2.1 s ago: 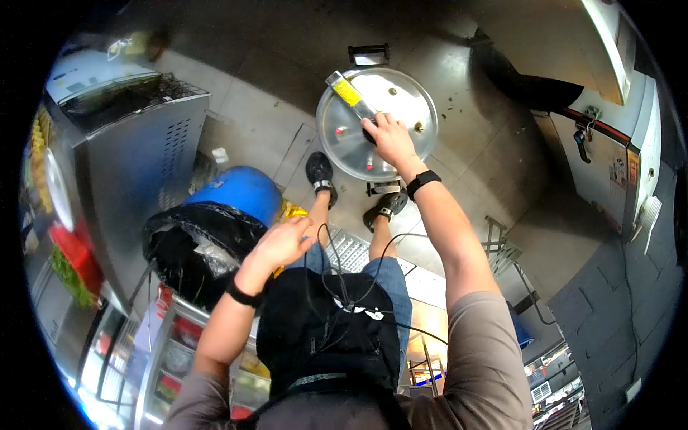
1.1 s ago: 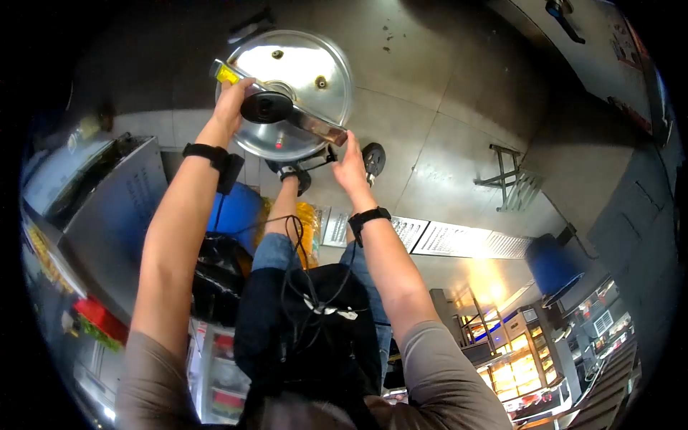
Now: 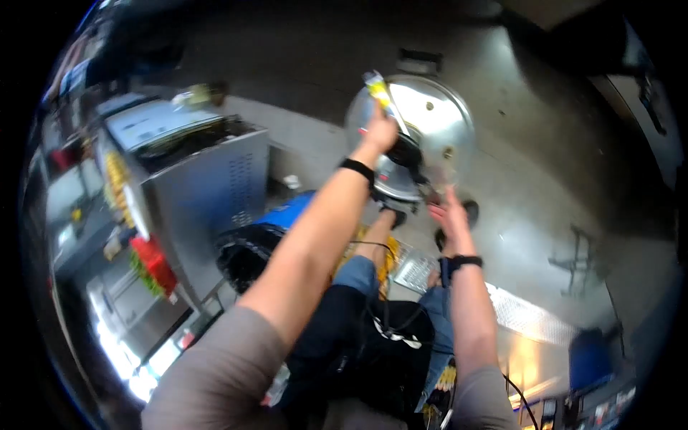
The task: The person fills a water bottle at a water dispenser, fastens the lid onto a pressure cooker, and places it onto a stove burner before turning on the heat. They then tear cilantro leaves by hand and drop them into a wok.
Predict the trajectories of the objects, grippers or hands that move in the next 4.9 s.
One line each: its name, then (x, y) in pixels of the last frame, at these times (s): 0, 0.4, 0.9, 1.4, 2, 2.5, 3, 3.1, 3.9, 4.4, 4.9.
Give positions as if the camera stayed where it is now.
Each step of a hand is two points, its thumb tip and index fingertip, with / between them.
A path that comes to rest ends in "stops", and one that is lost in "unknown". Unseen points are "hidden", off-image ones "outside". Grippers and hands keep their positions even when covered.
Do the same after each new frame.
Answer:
steel pressure cooker lid with crossbar and black knob: (411, 138) (401, 137) (390, 134) (377, 133) (377, 135) (376, 134) (377, 132) (379, 131) (383, 132) stops
left hand: (391, 118)/(370, 96) (370, 134)/(349, 142) (388, 182)/(365, 176) (365, 187)/(349, 167) (351, 186)/(331, 142) (360, 189)/(342, 145) (353, 183)/(341, 144) (349, 179)/(337, 140) (340, 160)/(326, 130) (340, 156)/(329, 132) (385, 136)/(357, 119)
right hand: (449, 187)/(442, 192) (458, 182)/(479, 146) (474, 148)/(458, 111) (466, 126)/(455, 99) (448, 114)/(418, 90) (452, 123)/(422, 83) (455, 129)/(429, 85) (459, 137)/(434, 89) (467, 136)/(453, 107) (463, 142)/(456, 103) (459, 164)/(473, 140)

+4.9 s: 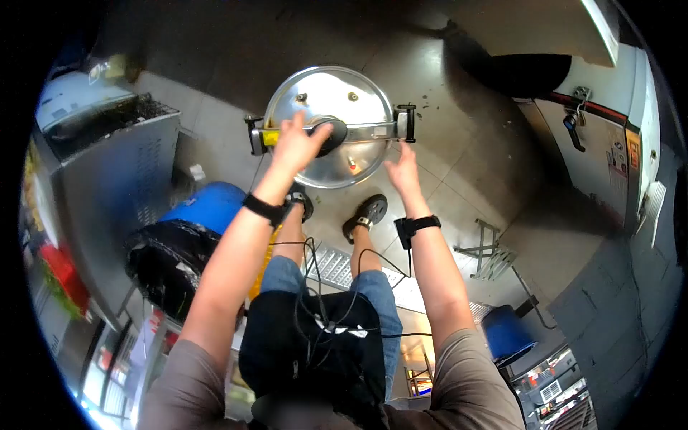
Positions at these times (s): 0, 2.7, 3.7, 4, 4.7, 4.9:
steel pressure cooker lid with crossbar and black knob: (328, 127) (357, 122) (339, 117) (315, 123) (320, 122) (341, 111)
small brass pressure valve weight: hidden (648, 198) (500, 117) (356, 97) (358, 101) (357, 104)
left hand: (326, 131)/(298, 111) (331, 144)/(329, 117) (333, 140)/(315, 128) (325, 117)/(293, 126) (335, 130)/(317, 121) (342, 122)/(316, 115)
right hand: (387, 162)/(402, 141) (646, 196)/(647, 200) (509, 122)/(514, 114) (356, 104)/(357, 94) (359, 100)/(358, 98) (405, 110)/(399, 94)

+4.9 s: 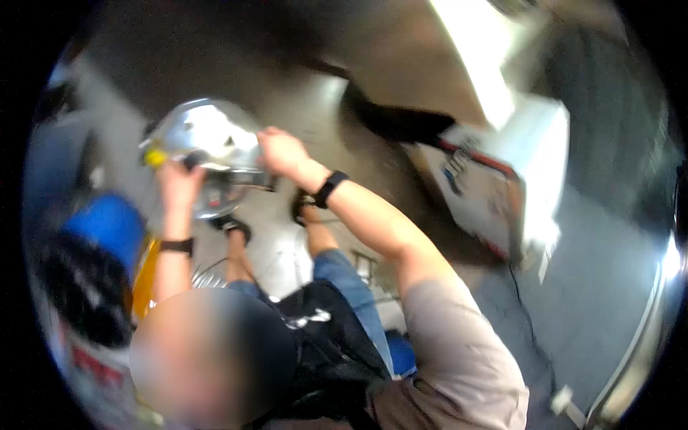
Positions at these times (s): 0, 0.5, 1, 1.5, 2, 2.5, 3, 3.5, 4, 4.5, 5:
steel pressure cooker lid with crossbar and black knob: (206, 156) (216, 156) (236, 153) (215, 159) (184, 173) (181, 172) (183, 173) (180, 172) (187, 166) (196, 158) (202, 152)
small brass pressure valve weight: (544, 199) (544, 199) (499, 180) (405, 150) (256, 125) (202, 115) (198, 118) (205, 117) (205, 124) stops
left hand: (204, 168)/(186, 157) (182, 151)/(193, 163) (216, 160)/(213, 150) (194, 177)/(184, 144) (188, 180)/(173, 161) (189, 194)/(177, 176) (187, 192)/(178, 176) (188, 193)/(179, 176) (194, 161)/(179, 172) (190, 169)/(180, 157) (183, 149)/(186, 163)
right hand: (264, 158)/(262, 141) (550, 207)/(548, 205) (541, 199)/(541, 198) (516, 222)/(523, 216) (249, 136)/(246, 125) (193, 128)/(190, 118) (188, 130)/(183, 126) (189, 130)/(186, 125) (225, 158)/(218, 138) (304, 149)/(293, 128) (296, 169)/(288, 153)

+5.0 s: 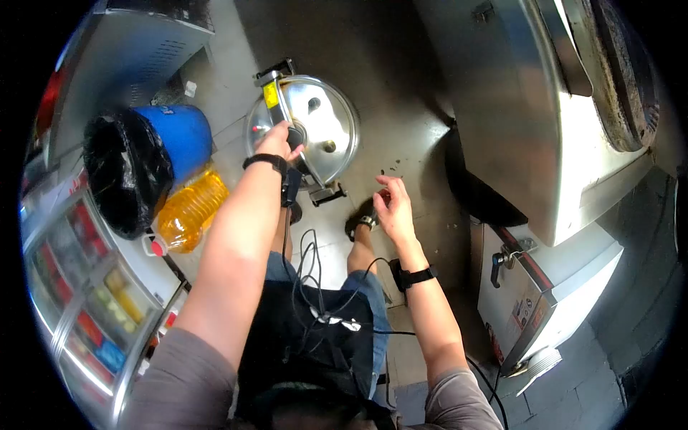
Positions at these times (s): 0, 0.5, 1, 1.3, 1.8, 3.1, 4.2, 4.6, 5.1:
steel pressure cooker lid with crossbar and black knob: (302, 131) (306, 137) (297, 135) (283, 136) (263, 139) (261, 139) (266, 139) stops
steel pressure cooker pot with black handles: (304, 132) (309, 137) (303, 137) (311, 138) (314, 138) (324, 131) (326, 132) (332, 135) (323, 135)
left hand: (288, 119)/(283, 131) (299, 130)/(275, 121) (258, 151)/(264, 150) (270, 188)/(266, 184) (251, 175)/(258, 176) (248, 164)/(261, 169) (245, 160)/(255, 167) (251, 166)/(260, 172) (237, 158)/(251, 163)
right hand: (378, 196)/(379, 180) (377, 191)/(381, 173) (280, 170)/(268, 149) (276, 152)/(275, 137) (270, 159)/(270, 139) (278, 161)/(271, 136) (278, 157)/(276, 125) (283, 147)/(292, 132) (301, 166)/(278, 152)

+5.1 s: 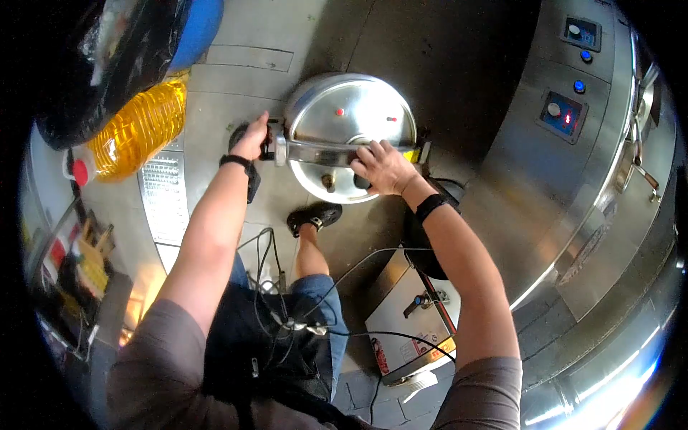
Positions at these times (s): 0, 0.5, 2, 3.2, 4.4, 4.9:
left hand: (266, 111)/(273, 125) (270, 116)/(271, 129) (274, 109)/(279, 120) (271, 165)/(282, 171) (274, 116)/(283, 127) (270, 130)/(275, 136)
right hand: (371, 192)/(359, 164) (352, 169)/(386, 150) (366, 174)/(385, 155) (365, 167)/(385, 162) (358, 178)/(375, 163) (359, 192)/(369, 171)

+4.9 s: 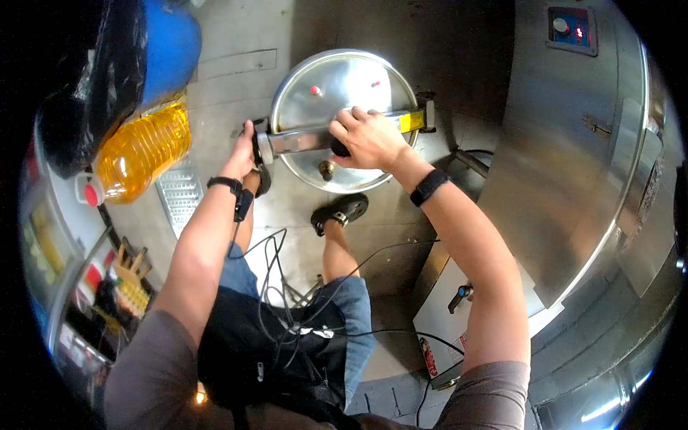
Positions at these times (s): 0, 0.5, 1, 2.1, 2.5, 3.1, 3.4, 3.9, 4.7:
steel pressure cooker lid with crossbar and black knob: (344, 121) (345, 127) (346, 122) (333, 125) (332, 122) (330, 161) (342, 197) hidden hidden
steel pressure cooker pot with black handles: (344, 123) (344, 124) (344, 121) (334, 124) (331, 124) (337, 166) (359, 220) hidden hidden
small brass pressure valve weight: (327, 169) (327, 169) (327, 169) (327, 169) (327, 169) (303, 220) (294, 363) hidden hidden
small brass pressure valve weight: hidden hidden hidden hidden (352, 177) (339, 222) (347, 293) hidden hidden
left hand: (250, 121)/(261, 128) (247, 120)/(258, 126) (248, 118)/(258, 127) (245, 87)/(253, 100) (242, 92)/(254, 104) (233, 109)/(252, 126) (160, 114)/(189, 125) unknown
right hand: (338, 159)/(343, 132) (339, 159)/(341, 135) (340, 141)/(350, 103) (331, 168)/(327, 162) (448, 141)/(445, 138) (426, 184)/(420, 186) (476, 268)/(473, 256) unknown

